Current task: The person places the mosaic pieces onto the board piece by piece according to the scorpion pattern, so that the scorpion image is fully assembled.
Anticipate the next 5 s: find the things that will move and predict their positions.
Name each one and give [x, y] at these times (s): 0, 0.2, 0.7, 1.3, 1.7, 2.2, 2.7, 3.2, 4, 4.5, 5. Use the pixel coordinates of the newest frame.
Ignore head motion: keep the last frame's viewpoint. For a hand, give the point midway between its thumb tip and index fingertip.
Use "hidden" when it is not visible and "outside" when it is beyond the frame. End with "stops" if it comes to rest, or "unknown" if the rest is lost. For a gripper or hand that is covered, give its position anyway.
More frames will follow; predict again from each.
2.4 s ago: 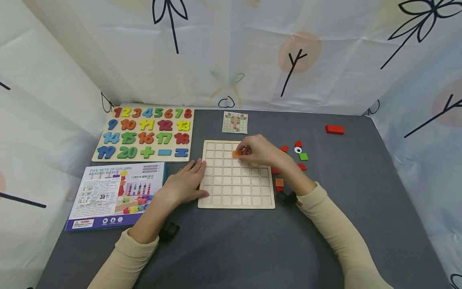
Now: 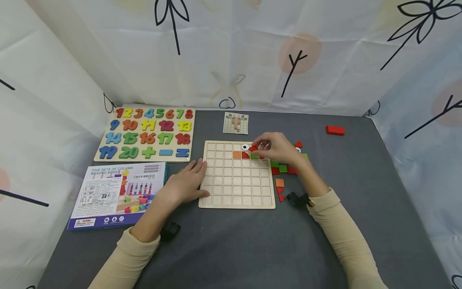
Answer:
red quarter-circle mosaic piece: [253, 149] [242, 150] [229, 154] stops
green square mosaic piece: [274, 164] [274, 164] [274, 164] [274, 164] [274, 164] [274, 164] [274, 164] [274, 163] [265, 157] [241, 156] [225, 154]
right hand: [252, 151] [241, 152] [226, 156] [226, 157] [227, 156] [242, 155] [272, 160] [275, 165] [264, 160] [241, 158] [224, 155]

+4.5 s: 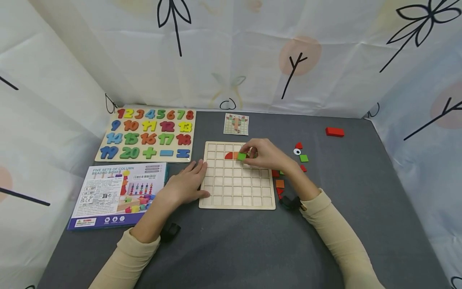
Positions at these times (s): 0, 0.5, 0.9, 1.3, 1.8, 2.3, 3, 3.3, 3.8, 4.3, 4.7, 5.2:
green square mosaic piece: [242, 157] [226, 155] [220, 155] stops
red quarter-circle mosaic piece: [299, 146] [299, 146] [299, 146] [299, 146] [299, 146] [299, 146] [299, 145] [299, 145] [300, 144] [299, 144] [290, 140] [263, 142]
right hand: [241, 159] [224, 156] [218, 156] [218, 157] [239, 157] [282, 148] [300, 146] [300, 146] [302, 146] [302, 144] [292, 140] [264, 142]

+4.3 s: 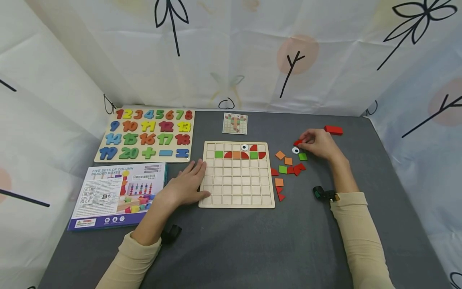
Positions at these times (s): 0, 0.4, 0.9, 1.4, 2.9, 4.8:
red quarter-circle mosaic piece: [297, 142] [288, 139] [261, 141] [232, 144] [219, 147] [219, 147]
right hand: [300, 143] [291, 139] [263, 141] [233, 144] [218, 149] [273, 174]

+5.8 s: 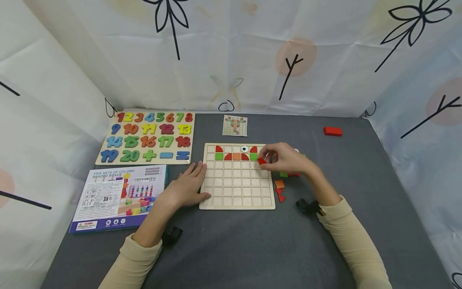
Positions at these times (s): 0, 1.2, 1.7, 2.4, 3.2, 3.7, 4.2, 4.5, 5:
red quarter-circle mosaic piece: [262, 161] [215, 151] [210, 154] stops
right hand: [260, 165] [214, 149] [208, 152] [208, 157] [209, 157] [223, 156] [250, 158] [268, 165] [282, 175]

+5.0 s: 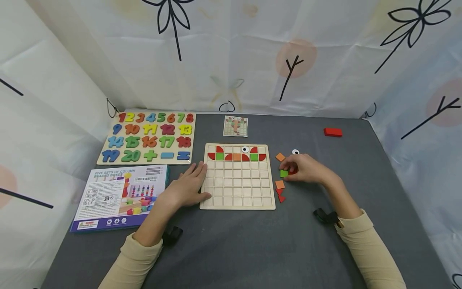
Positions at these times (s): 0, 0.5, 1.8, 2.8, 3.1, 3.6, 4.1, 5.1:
green square mosaic piece: [284, 173] [272, 168] [228, 165] stops
green square mosaic piece: [303, 159] [303, 159] [303, 159] [303, 159] [303, 159] [303, 159] [303, 159] [257, 162]
right hand: [283, 175] [271, 170] [225, 167] [252, 169] [269, 168] [297, 162] [302, 160] [256, 165]

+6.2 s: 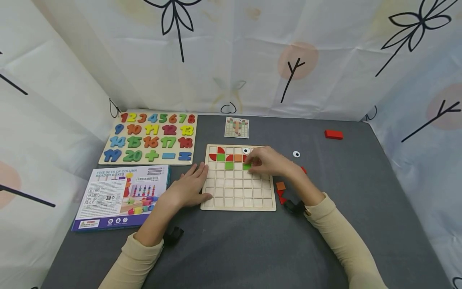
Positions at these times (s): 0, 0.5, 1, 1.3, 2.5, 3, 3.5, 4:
round white eye mosaic piece: [296, 154] [296, 154] [296, 154] [296, 153] [266, 151] [239, 149] [229, 150] [229, 150]
right hand: [247, 169] [267, 163] [292, 154] [295, 155] [264, 153] [237, 152] [226, 151] [226, 151]

